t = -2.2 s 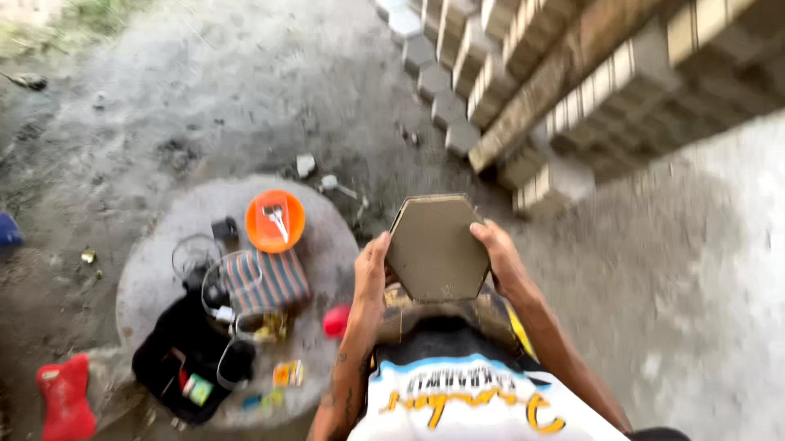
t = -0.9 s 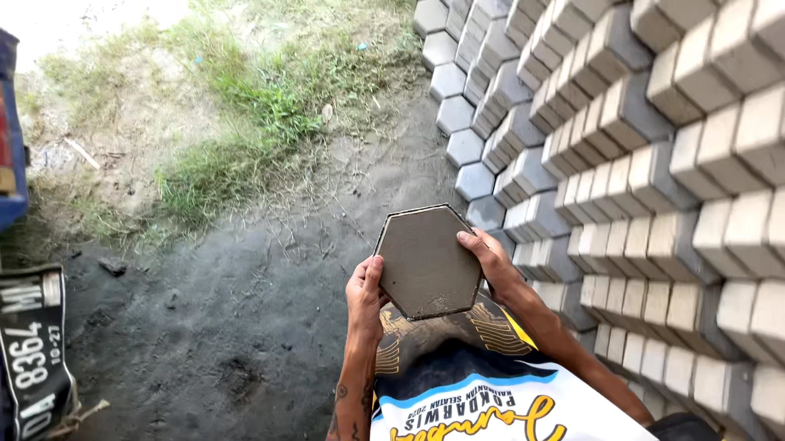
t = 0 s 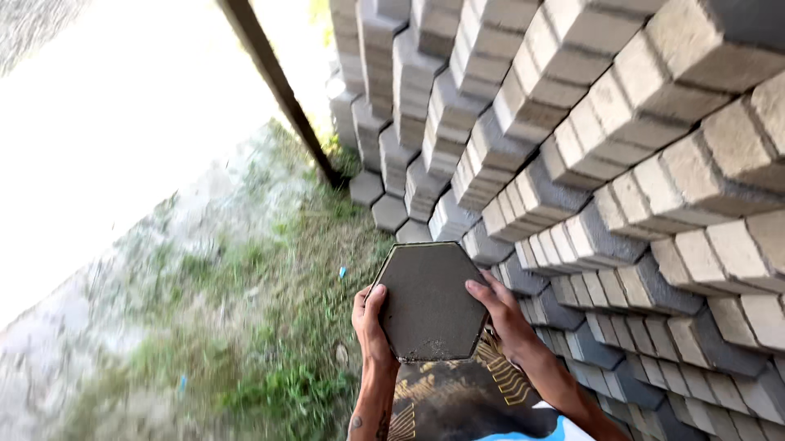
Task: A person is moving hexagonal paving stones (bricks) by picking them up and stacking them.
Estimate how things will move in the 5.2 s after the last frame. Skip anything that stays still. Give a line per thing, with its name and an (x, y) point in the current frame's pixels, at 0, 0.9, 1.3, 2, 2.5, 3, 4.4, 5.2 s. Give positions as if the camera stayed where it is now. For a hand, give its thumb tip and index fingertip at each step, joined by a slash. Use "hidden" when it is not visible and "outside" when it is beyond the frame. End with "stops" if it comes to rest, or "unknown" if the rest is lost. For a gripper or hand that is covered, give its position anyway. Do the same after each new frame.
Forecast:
dark gray hexagonal paving stone: (430, 301) outside outside outside outside outside outside outside
left hand: (379, 291)/(380, 292) outside outside outside outside outside outside outside
right hand: (473, 285)/(480, 271) outside outside outside outside outside outside outside

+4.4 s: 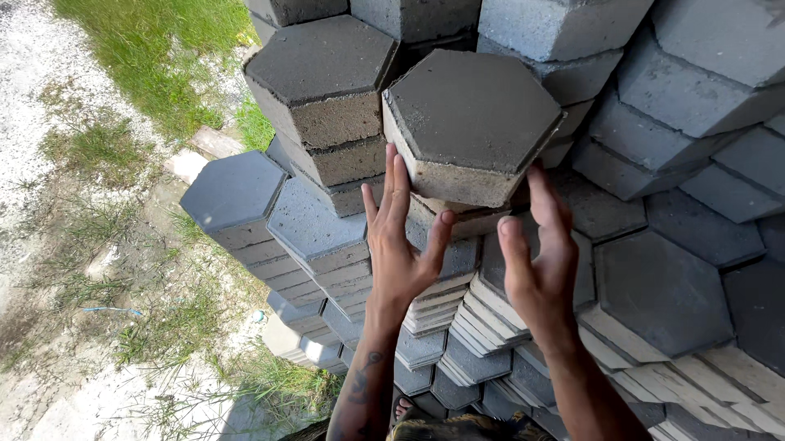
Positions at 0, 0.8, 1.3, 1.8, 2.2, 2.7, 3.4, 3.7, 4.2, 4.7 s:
dark gray hexagonal paving stone: (472, 118) (475, 124) (473, 96) (469, 94) (469, 94) (469, 94) hidden hidden hidden hidden
left hand: (452, 214)/(398, 155) (476, 200)/(412, 167) (488, 169)/(420, 143) (482, 220)/(410, 181) (473, 224)/(417, 196) outside/(541, 408) outside outside outside outside
right hand: (509, 221)/(536, 166) (508, 187)/(547, 131) (527, 161)/(543, 121) (504, 201)/(539, 164) (489, 232)/(519, 189) (549, 406)/(516, 362) outside outside outside outside

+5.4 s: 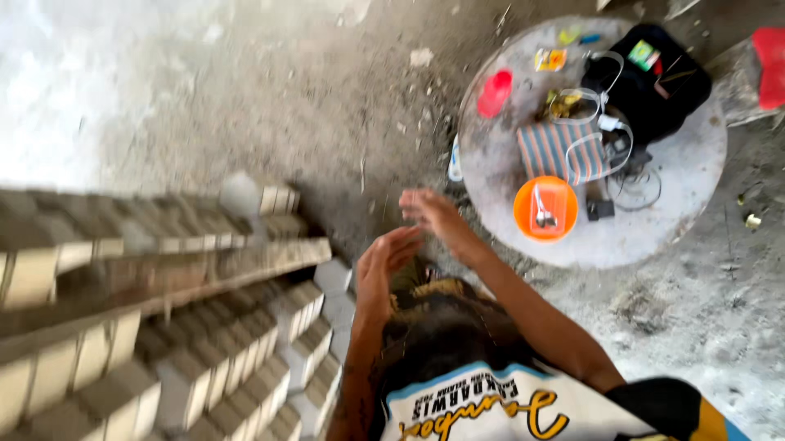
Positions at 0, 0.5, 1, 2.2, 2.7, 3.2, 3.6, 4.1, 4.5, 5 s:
left hand: (385, 240)/(408, 226) outside outside outside outside outside outside outside outside outside
right hand: (416, 192)/(402, 193) outside outside outside outside outside outside outside outside outside

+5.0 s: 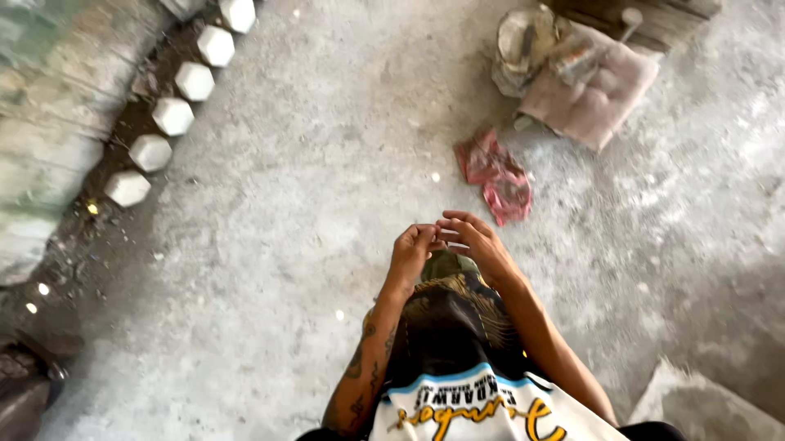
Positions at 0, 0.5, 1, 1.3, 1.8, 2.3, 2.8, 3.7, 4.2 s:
left hand: (434, 228)/(440, 232) (412, 6)/(421, 16) outside outside outside outside outside outside outside
right hand: (453, 220)/(443, 213) outside outside outside outside outside outside outside outside

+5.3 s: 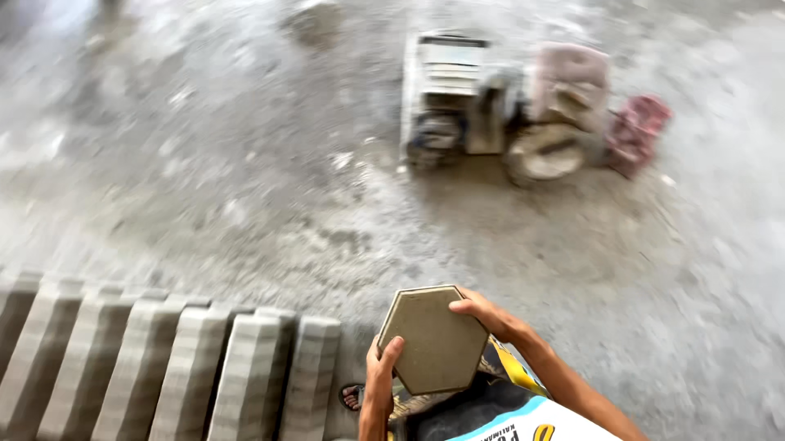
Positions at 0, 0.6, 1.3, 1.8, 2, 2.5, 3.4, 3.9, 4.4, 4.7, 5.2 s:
dark gray hexagonal paving stone: (433, 339) (654, 230) outside outside outside outside outside outside outside outside outside
left hand: (398, 339)/(401, 333) (652, 194)/(641, 201) outside outside outside outside outside outside outside outside outside
right hand: (450, 304)/(436, 303) (709, 236)/(677, 233) outside outside outside outside outside outside outside outside outside

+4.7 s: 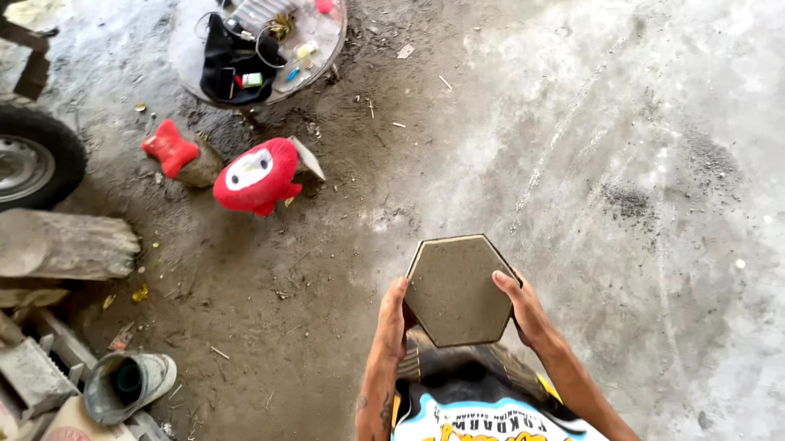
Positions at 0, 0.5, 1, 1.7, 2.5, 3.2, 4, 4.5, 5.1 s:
dark gray hexagonal paving stone: (460, 290) (475, 76) outside outside outside outside outside outside outside
left hand: (405, 274)/(417, 279) (423, 72)/(431, 89) outside outside outside outside outside outside outside
right hand: (499, 273)/(490, 263) (507, 47)/(498, 56) outside outside outside outside outside outside outside

